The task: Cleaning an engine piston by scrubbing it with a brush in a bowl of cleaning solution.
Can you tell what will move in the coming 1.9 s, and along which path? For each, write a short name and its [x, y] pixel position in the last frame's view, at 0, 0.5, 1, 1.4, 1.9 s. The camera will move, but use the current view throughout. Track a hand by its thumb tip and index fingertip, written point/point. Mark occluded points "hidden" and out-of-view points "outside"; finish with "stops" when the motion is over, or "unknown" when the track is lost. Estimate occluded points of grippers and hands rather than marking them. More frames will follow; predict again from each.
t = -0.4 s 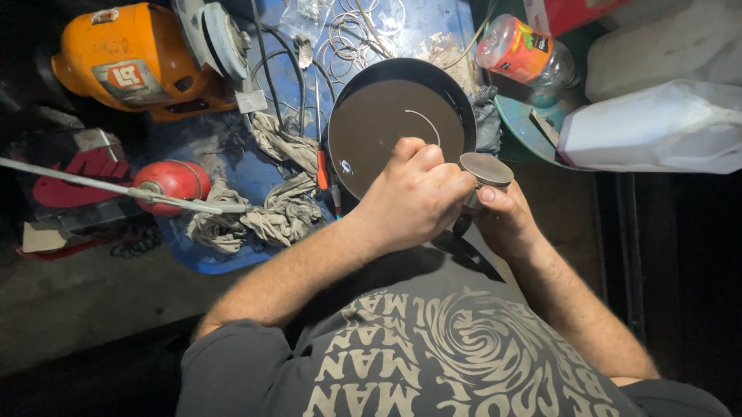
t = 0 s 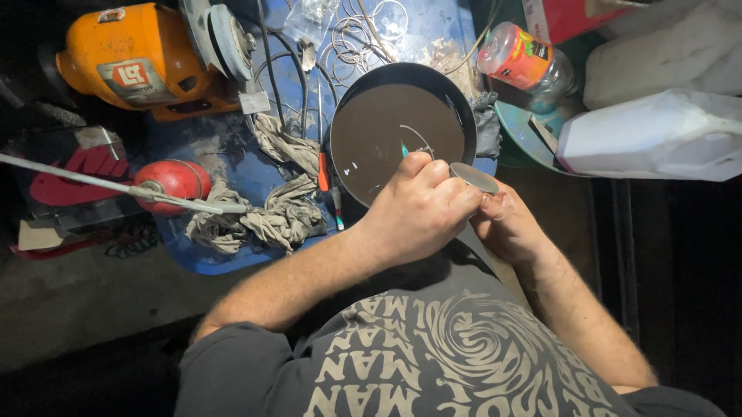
metal engine piston: [472, 186] [476, 190] [478, 196] [471, 187] [487, 181]
thin curved piston ring piece: [421, 137] [429, 148] [426, 151] [411, 151] [432, 135]
left hand: [468, 200]/[466, 197] [474, 210]/[474, 205] [466, 214]/[467, 207] [457, 208]/[457, 205] [489, 198]/[486, 194]
right hand: [479, 199]/[455, 178] [485, 203]/[458, 185] [481, 212]/[461, 183] [481, 202]/[459, 164] [496, 201]/[459, 156]

